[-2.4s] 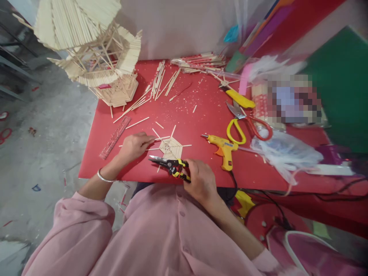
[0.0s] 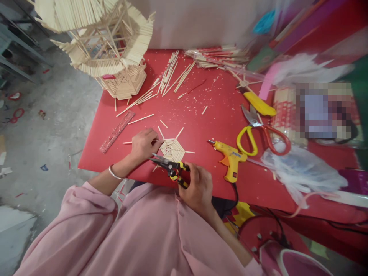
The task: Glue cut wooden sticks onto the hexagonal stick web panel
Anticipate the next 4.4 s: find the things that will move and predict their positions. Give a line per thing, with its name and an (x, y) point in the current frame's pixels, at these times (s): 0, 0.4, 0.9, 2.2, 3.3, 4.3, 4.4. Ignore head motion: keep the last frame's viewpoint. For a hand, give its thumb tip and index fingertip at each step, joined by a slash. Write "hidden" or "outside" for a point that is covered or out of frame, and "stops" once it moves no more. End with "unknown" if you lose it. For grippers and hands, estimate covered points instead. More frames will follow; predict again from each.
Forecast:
black and yellow snips: (173, 168) (172, 167) (172, 167) (183, 167) (181, 164) (176, 159) (177, 160)
thin wooden stick: (144, 142) (144, 141) (143, 140) (150, 137) (154, 141) (153, 139) (151, 139)
right hand: (183, 177)/(184, 163) (183, 177)/(184, 163) (183, 177)/(184, 162) (185, 177)/(192, 161) (180, 171)/(178, 148) (177, 164)/(177, 151) (177, 163)/(177, 150)

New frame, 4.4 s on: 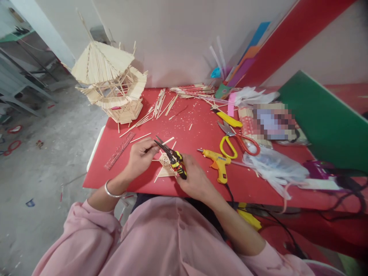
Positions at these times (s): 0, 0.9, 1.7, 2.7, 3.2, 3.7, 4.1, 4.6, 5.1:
black and yellow snips: (174, 159) (178, 163) (186, 152) (179, 123) (184, 128) stops
scissors with yellow and red handles: (235, 140) (235, 140) (235, 140) (235, 140) (232, 138) (184, 150) (173, 149) (210, 126) (233, 138)
thin wooden stick: (153, 149) (151, 149) (143, 137) hidden hidden hidden hidden hidden hidden
short cut wooden stick piece: hidden hidden (179, 129) (166, 134) (166, 134) (163, 135) (153, 137) (149, 139) (152, 143)
left hand: (160, 146)/(159, 154) (160, 145)/(162, 149) (148, 136)/(150, 138) (169, 134)/(166, 131) (169, 131)/(166, 134) (165, 135)/(164, 136) (155, 136)/(156, 140) (148, 137)/(144, 139) (154, 139)/(150, 138)
right hand: (176, 170)/(175, 159) (181, 179)/(174, 167) (186, 168)/(186, 161) (184, 129)/(193, 119) (232, 146)/(243, 138) (180, 156)/(186, 139) (170, 155)/(175, 139) (205, 132)/(214, 125) (224, 155)/(232, 155)

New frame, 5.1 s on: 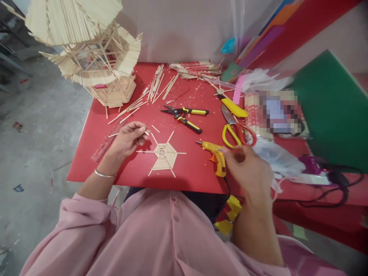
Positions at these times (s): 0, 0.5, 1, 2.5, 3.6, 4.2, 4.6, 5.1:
yellow hot glue gun: (217, 153) (226, 152) (194, 140) (178, 132) (178, 133) (180, 132) (183, 133) (189, 132)
short cut wooden stick piece: (145, 133) (164, 137) stops
left hand: (148, 129)/(143, 128) (165, 139)/(164, 137) (159, 136)/(161, 137) stops
right hand: (223, 148)/(231, 148) (219, 164)/(225, 170) (188, 154)/(198, 155) (183, 142)/(188, 136) (182, 140)/(187, 136) (184, 140)/(189, 134) (187, 140)/(192, 137) (194, 140)/(200, 138)

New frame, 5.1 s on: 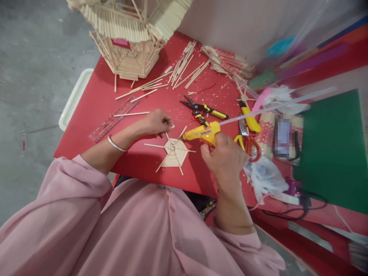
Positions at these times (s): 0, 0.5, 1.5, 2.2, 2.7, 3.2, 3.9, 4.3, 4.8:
yellow hot glue gun: (206, 133) (206, 134) (222, 163) (224, 166) stops
short cut wooden stick piece: (172, 126) (172, 127) (171, 129) (173, 137) stops
left hand: (170, 131)/(172, 131) (170, 131)/(171, 130) (170, 131)/(169, 132) (170, 135)/(169, 138) stops
right hand: (208, 142)/(212, 141) (208, 142)/(211, 142) (226, 172)/(224, 172) (181, 168)/(180, 162) stops

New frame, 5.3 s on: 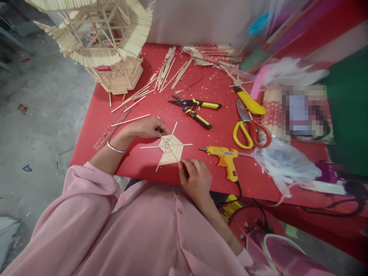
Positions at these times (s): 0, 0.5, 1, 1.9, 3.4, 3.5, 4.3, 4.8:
left hand: (159, 136)/(167, 139) (161, 136)/(166, 139) (165, 135)/(166, 137) (164, 134)/(165, 135) (161, 135)/(161, 138) (161, 135)/(160, 138) (152, 111)/(153, 113) (138, 104)/(138, 107)
right hand: (181, 164)/(181, 161) (181, 164)/(181, 161) (181, 164)/(180, 161) (180, 164)/(181, 161) (180, 164)/(180, 161) (181, 164)/(180, 161) (186, 155)/(185, 151) (198, 120)/(200, 117)

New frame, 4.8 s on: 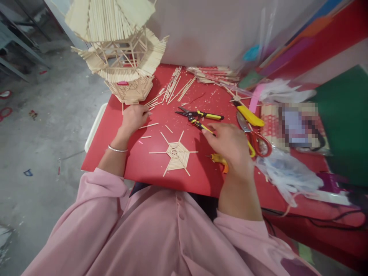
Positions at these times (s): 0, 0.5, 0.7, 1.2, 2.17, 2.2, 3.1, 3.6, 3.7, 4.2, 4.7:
yellow hot glue gun: (220, 160) (220, 160) (220, 160) (220, 160) (226, 159) (225, 158) (209, 142) stops
thin wooden stick: (147, 126) (148, 126) (148, 125) (148, 126) (160, 129) (159, 129) (166, 141) (165, 138) (164, 138) (156, 147) (156, 147)
left hand: (148, 113)/(148, 116) (148, 125)/(147, 124) (145, 126)/(145, 125) (143, 129)/(143, 128) (166, 129)/(165, 131) (166, 129)/(165, 131) (171, 139)/(172, 142) (165, 137)/(167, 142) (165, 136)/(166, 141) (155, 146)/(158, 148) (154, 146)/(156, 147)
right hand: (204, 130)/(206, 127) (213, 134)/(216, 129) (238, 154)/(237, 147) (238, 174)/(234, 166) (225, 170)/(228, 168) (224, 169)/(227, 166) (178, 143)/(178, 137) (193, 141)/(192, 146) (193, 146)/(193, 151) (185, 171)/(184, 169) (182, 172)/(180, 172)

